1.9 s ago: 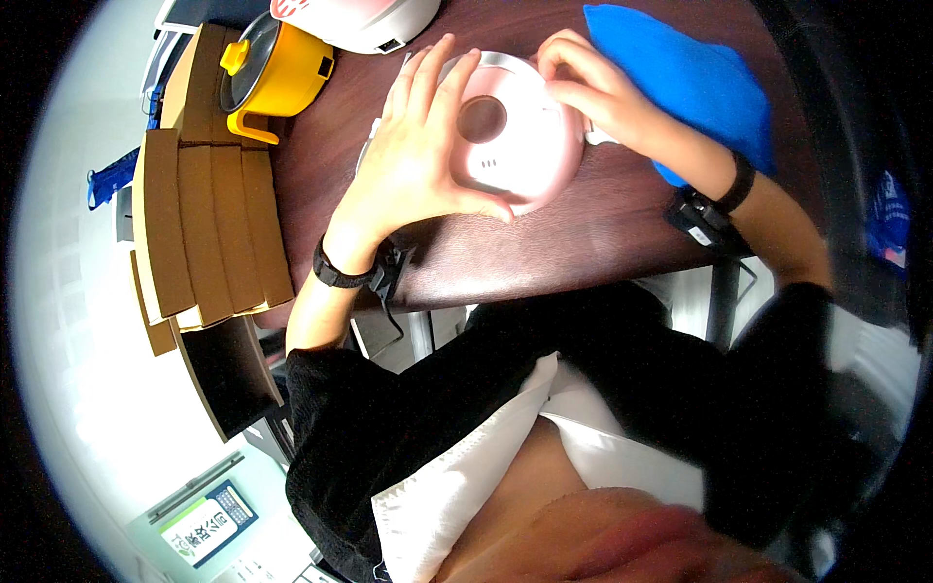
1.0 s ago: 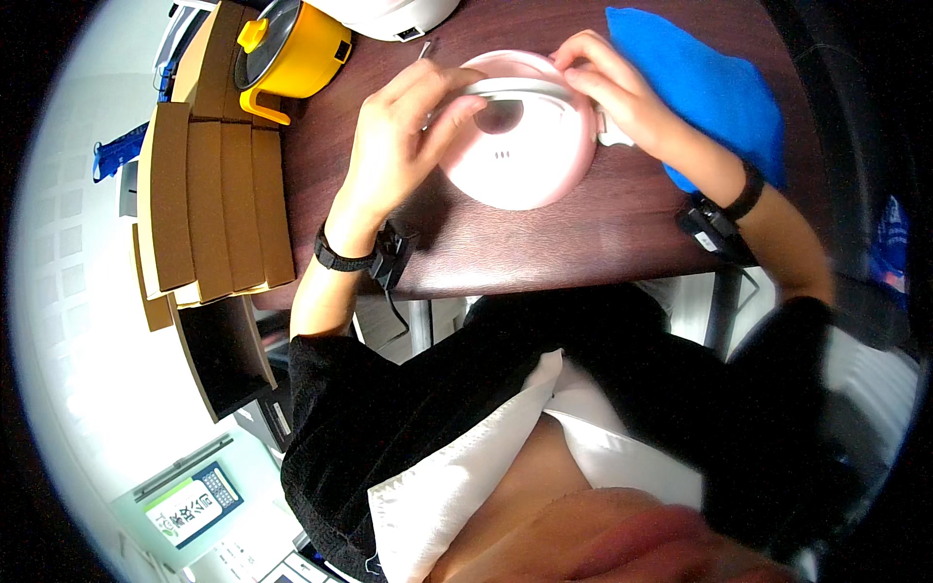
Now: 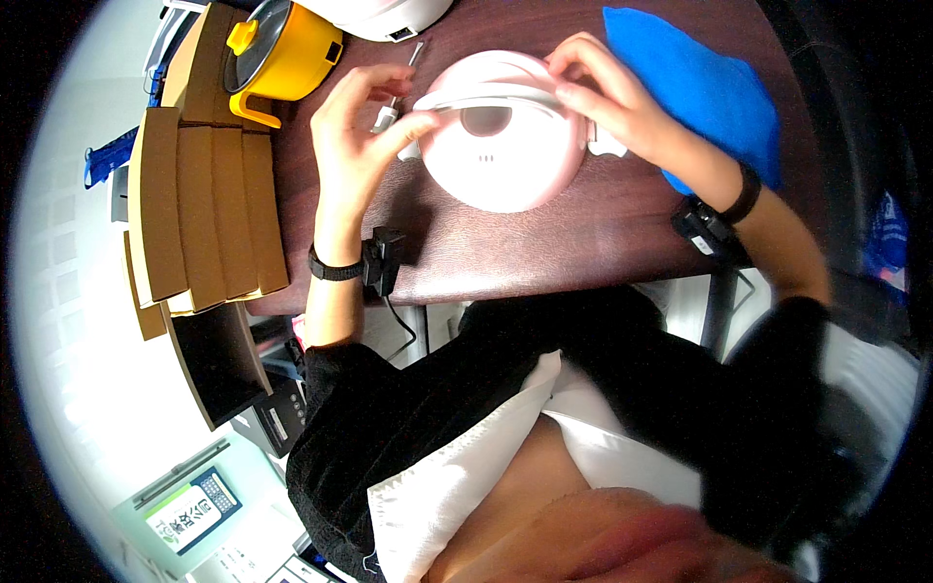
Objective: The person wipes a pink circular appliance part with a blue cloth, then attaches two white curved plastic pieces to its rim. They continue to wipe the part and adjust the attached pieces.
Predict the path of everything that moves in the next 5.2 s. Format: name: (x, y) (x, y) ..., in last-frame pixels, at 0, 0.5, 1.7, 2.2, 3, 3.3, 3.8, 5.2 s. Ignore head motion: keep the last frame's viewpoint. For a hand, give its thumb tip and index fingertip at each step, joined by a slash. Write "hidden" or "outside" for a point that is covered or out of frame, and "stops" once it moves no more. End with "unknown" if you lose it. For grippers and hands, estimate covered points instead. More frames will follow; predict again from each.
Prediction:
pink round appliance lid: (501, 131) (502, 130) (504, 138) (515, 139) (492, 148) (489, 150) (488, 147) (485, 120)
blue cloth: (703, 90) (703, 90) (703, 90) (703, 90) (678, 114) (590, 173) (606, 169) (704, 233)
left hand: (437, 114)/(410, 73) (447, 110)/(428, 81) (454, 164)/(441, 86) (399, 103)/(398, 86) (498, 191)/(468, 77) (497, 187)/(465, 77) (496, 185)/(465, 76) (490, 167)/(429, 62)
right hand: (553, 93)/(550, 73) (549, 114)/(548, 68) (563, 92)/(549, 53) (573, 84)/(552, 62) (644, 68)/(610, 16) (546, 160)/(492, 119) (524, 140)/(494, 115) (667, 187)/(634, 147)

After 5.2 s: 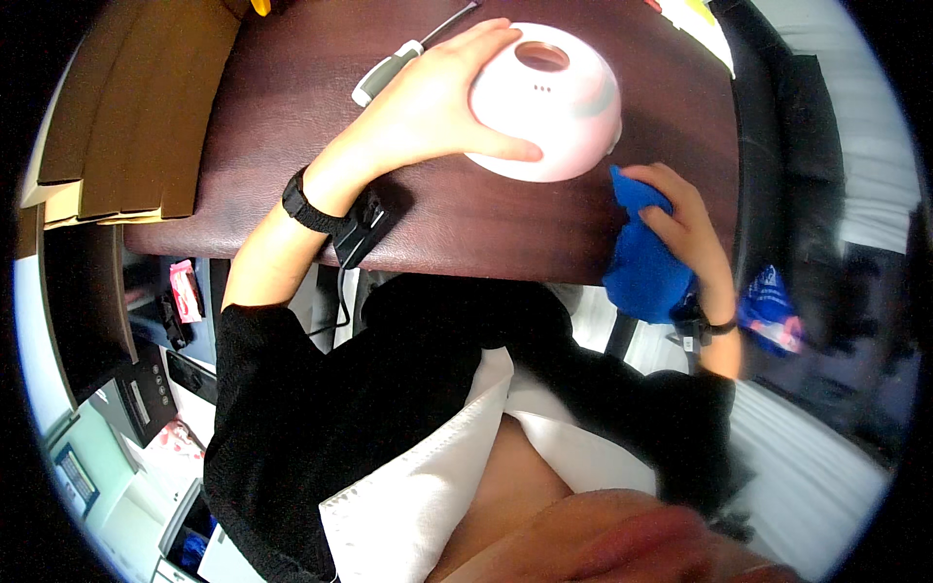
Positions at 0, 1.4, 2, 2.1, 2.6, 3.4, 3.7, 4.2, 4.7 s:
pink round appliance lid: (542, 102) (588, 101) (586, 103) (588, 104) (586, 106) (592, 107) (590, 105) (573, 62) (498, 10)
blue cloth: (647, 255) hidden hidden hidden hidden hidden hidden (582, 193) (612, 133)
left hand: (521, 143)/(519, 27) (552, 191)/(559, 42) (549, 191)/(557, 43) (549, 193)/(560, 46) (547, 191)/(559, 47) (544, 195)/(572, 57) (551, 195)/(569, 56) (526, 117)/outside outside

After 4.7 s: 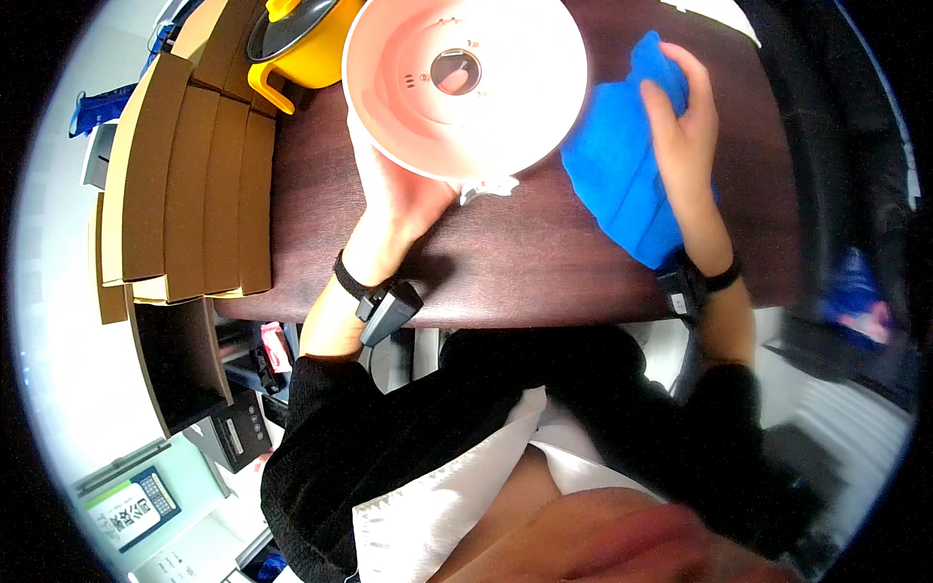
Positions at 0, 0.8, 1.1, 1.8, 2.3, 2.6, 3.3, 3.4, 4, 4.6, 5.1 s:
pink round appliance lid: (465, 73) (478, 81) (473, 78) (495, 89) (488, 90) (484, 88) (483, 85) (481, 84) (484, 104) (505, 100) (519, 104)
blue cloth: (624, 160) (620, 167) (620, 174) (577, 185) (572, 187) (568, 184) (560, 210) (555, 208) (631, 152) (569, 186) (579, 179)
left hand: (350, 83)/(435, 53) (367, 86)/(442, 57) (364, 88)/(436, 55) (405, 102)/(467, 75) (405, 102)/(467, 78) (401, 101)/(474, 80) (402, 116)/(466, 88) (398, 118)/(461, 88) (395, 102)/(467, 68) (388, 109)/(483, 74) (435, 98)/(502, 88)
right hand: (642, 80)/(664, 47) (593, 101)/(634, 55) (592, 111)/(625, 65) (510, 104)/(506, 56) (504, 133)/(493, 100) (497, 125)/(494, 123) (465, 120)/(457, 105) (458, 113)/(449, 102) (585, 54)/(541, 35) (482, 125)/(472, 81) (514, 106)/(516, 71)

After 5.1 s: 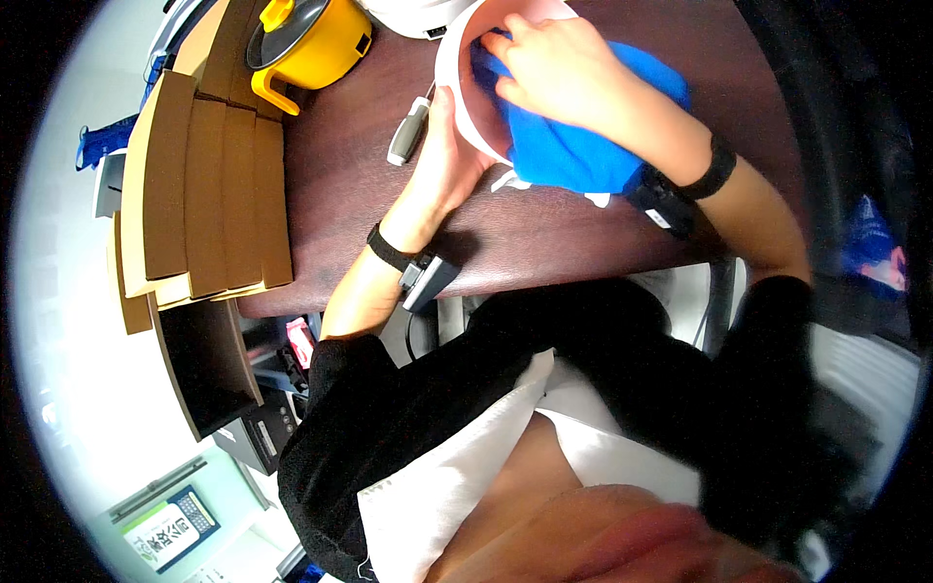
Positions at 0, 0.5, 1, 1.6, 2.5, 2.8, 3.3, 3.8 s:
pink round appliance lid: (507, 73) (512, 74) (497, 67) (485, 72) (470, 80) (470, 79) (471, 75) (491, 80)
blue cloth: (574, 137) (576, 155) (672, 87) (678, 87) (677, 88) (672, 84) (676, 79) (621, 98)
left hand: (428, 75)/(490, 63) (434, 81)/(493, 64) (384, 74)/(458, 49) unknown
right hand: (503, 77)/(501, 45) (522, 69)/(542, 64) (672, 23)/(665, 4) (687, 26)/(705, 16) (686, 33)/(710, 11) (662, 53)/(687, 2) (639, 56)/(649, 32) (566, 59)/(570, 30)

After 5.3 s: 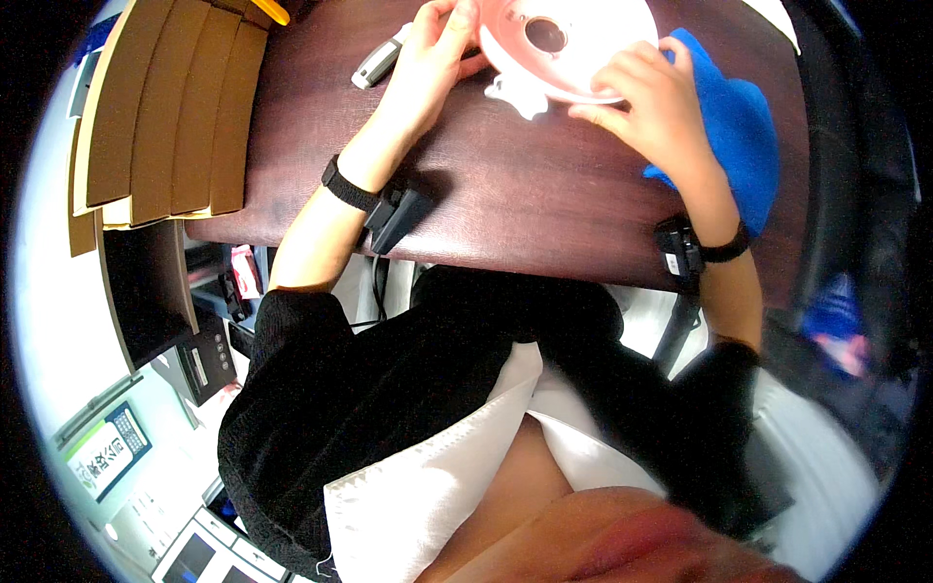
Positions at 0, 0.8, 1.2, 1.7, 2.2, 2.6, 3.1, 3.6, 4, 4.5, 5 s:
pink round appliance lid: (566, 29) (588, 19) (585, 23) (586, 26) stops
left hand: outside (541, 68)/(544, 74) (543, 84)/(534, 90) (541, 90)/(528, 94) (539, 93)/(528, 98) (541, 90)/(532, 98) (519, 60)/(521, 78) (495, 34)/(509, 58) (489, 29)/(504, 54) (492, 32)/(492, 33) (526, 74)/(517, 19)
right hand: (579, 116)/(604, 84) (573, 91)/(617, 84) (570, 98)/(613, 88) (566, 101)/(605, 92) (566, 101)/(609, 96) (565, 102)/(611, 98) (560, 104)/(604, 99) (558, 107)/(592, 102) (550, 108)/(582, 109) (550, 108)/(583, 108) (554, 108)/(589, 104)

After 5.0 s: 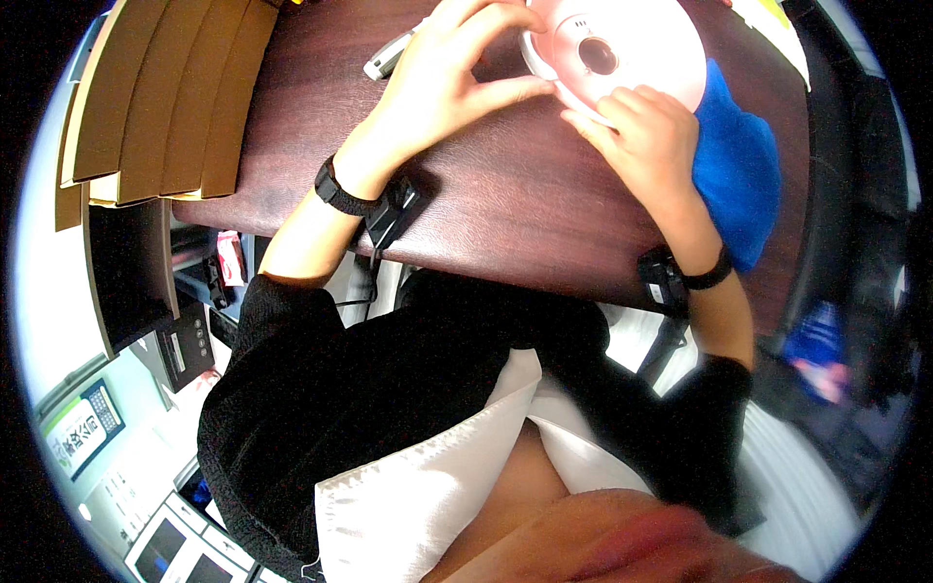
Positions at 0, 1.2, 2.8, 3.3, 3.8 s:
left hand: (551, 86)/(551, 28) (530, 86)/(515, 55) (515, 92)/(492, 60) (511, 119)/(506, 73) (525, 117)/(509, 30)

